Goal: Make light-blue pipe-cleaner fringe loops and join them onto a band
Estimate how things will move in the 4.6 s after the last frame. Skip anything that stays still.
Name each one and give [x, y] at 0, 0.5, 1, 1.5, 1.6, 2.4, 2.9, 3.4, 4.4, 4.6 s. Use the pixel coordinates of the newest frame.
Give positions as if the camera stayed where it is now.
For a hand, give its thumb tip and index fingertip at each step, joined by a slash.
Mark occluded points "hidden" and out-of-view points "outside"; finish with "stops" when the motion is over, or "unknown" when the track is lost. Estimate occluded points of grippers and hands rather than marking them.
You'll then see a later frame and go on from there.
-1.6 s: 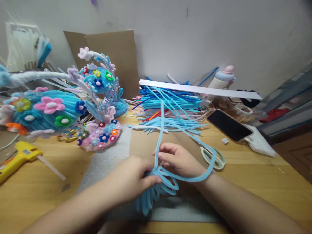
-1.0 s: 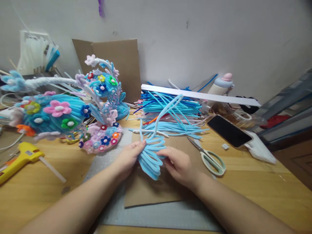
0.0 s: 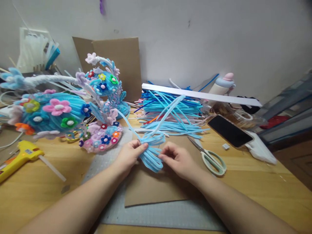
light-blue pipe-cleaner loop fringe: [152, 153] [152, 154] [152, 154] [152, 155] [154, 156] [163, 166] [163, 165] [164, 168] stops
scissors with pale green handles: [209, 159] [209, 159] [209, 159] [209, 159] [209, 159] [210, 158] [218, 187] [190, 198] [190, 194] [189, 195]
left hand: [150, 144]/[145, 150] [151, 146]/[146, 152] [151, 145]/[145, 151] [150, 146]/[146, 151] [152, 147]/[148, 153] [159, 155]/[158, 161] [158, 153]/[162, 158] [158, 154]/[162, 161] stops
right hand: [161, 156]/[162, 157] [161, 158]/[159, 158] [161, 159]/[162, 162] [166, 161]/[172, 167] [169, 163]/[174, 170] [215, 167]/[213, 163] [216, 203]/[199, 181] [175, 230]/[181, 192] [179, 199]/[185, 197] [179, 200]/[186, 202]

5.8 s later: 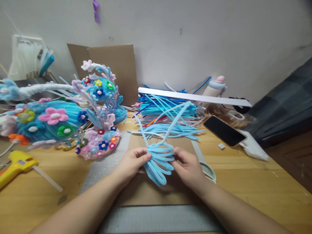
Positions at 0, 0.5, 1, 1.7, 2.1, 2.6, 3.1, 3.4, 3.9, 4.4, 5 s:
left hand: [155, 155]/[156, 155] [152, 153]/[151, 153] [150, 152]/[148, 154] [150, 152]/[147, 155] [151, 153]/[147, 155] [150, 152]/[147, 155] [155, 158]/[154, 160] [156, 158]/[154, 156] [151, 152]/[146, 155] stops
right hand: [170, 159]/[167, 159] [170, 168]/[165, 168] [165, 160]/[166, 158] [164, 165]/[165, 168] [163, 162]/[166, 165] [162, 162]/[167, 165] [173, 157]/[169, 156] [172, 159]/[169, 159] [167, 168]/[164, 169] [164, 163]/[169, 164] [165, 162]/[170, 160]

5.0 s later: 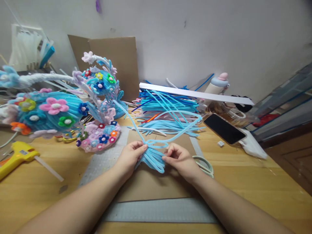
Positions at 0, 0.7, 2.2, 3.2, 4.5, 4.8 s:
light-blue pipe-cleaner loop fringe: [153, 156] [155, 160] [160, 164] [155, 160] [156, 163] [154, 159]
left hand: [149, 145]/[146, 148] [153, 149]/[151, 150] [156, 155]/[157, 149] [152, 148]/[149, 150] [154, 149]/[151, 154] [151, 146]/[148, 150]
right hand: [164, 156]/[169, 155] [165, 154]/[164, 146] [170, 148]/[166, 158] [164, 159]/[165, 162] [163, 158]/[160, 161] [165, 158]/[163, 160]

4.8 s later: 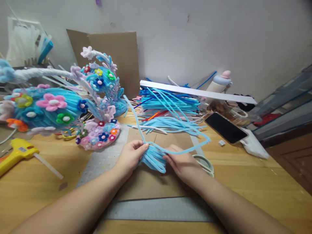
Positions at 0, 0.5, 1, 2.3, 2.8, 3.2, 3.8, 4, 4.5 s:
light-blue pipe-cleaner loop fringe: [154, 157] [153, 159] [157, 159] [150, 160] [152, 165] [153, 164] [151, 163] [151, 164] [150, 170]
scissors with pale green handles: [203, 164] [203, 164] [203, 164] [203, 164] [202, 164] [204, 154] stops
small cardboard template: [163, 140] [163, 140] [163, 140] [163, 140] [163, 140] [164, 143] [173, 152] [173, 153] [172, 155]
left hand: [151, 144]/[149, 148] [152, 144]/[149, 149] [145, 136]/[145, 134] [153, 149]/[150, 147] [157, 152]/[154, 150] [153, 148]/[156, 146] [154, 151]/[154, 147] [154, 153]/[153, 148] [155, 154]/[153, 150]
right hand: [166, 156]/[163, 159] [164, 158]/[164, 165] [162, 157]/[157, 155] [171, 146]/[169, 140] [186, 150]/[182, 144] [163, 153]/[164, 136] [172, 145]/[172, 145] [176, 145]/[174, 143] [175, 148]/[174, 145]

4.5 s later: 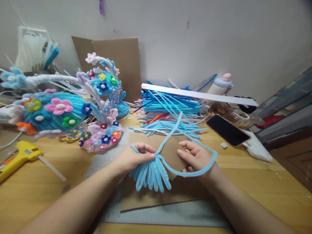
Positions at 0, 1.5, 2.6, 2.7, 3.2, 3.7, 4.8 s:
light-blue pipe-cleaner loop fringe: [152, 172] [149, 184] [160, 171] [162, 169] [156, 162] [158, 173] [151, 168]
small cardboard template: [175, 157] [169, 172] [179, 162] [179, 162] [177, 167] [180, 167] [178, 156]
left hand: [158, 157]/[155, 153] [158, 170]/[157, 171] [159, 161]/[164, 154] [162, 171]/[168, 165] [154, 156]/[155, 161] [155, 161]/[155, 150] [156, 157]/[153, 157]
right hand: [177, 150]/[176, 148] [165, 171]/[160, 167] [176, 150]/[171, 149] [176, 149]/[172, 148] [174, 150]/[170, 150] [169, 156]/[164, 157] [173, 152]/[168, 151]

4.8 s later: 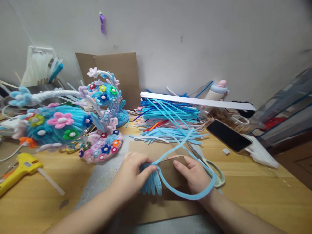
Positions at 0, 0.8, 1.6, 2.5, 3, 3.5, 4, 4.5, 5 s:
light-blue pipe-cleaner loop fringe: [152, 179] [151, 185] [150, 193] [149, 196] [149, 195] [148, 197] [147, 197] [145, 195] [139, 182]
small cardboard template: [173, 174] [174, 179] [175, 182] [175, 184] [176, 182] [173, 185] [172, 183] [169, 179] [160, 163]
left hand: [157, 167]/[154, 167] [158, 173]/[156, 172] [158, 176]/[156, 179] [158, 175]/[159, 177] [159, 174]/[158, 177] [158, 179]/[156, 185] [156, 178]/[153, 185] [154, 175]/[152, 181] [147, 162]/[143, 169]
right hand: [174, 162]/[169, 160] [175, 168]/[169, 165] [175, 170]/[170, 168] [176, 169]/[170, 166] [175, 167]/[168, 165] [172, 172]/[169, 175] [178, 162]/[170, 156] [177, 159]/[175, 161] [174, 172]/[176, 172]

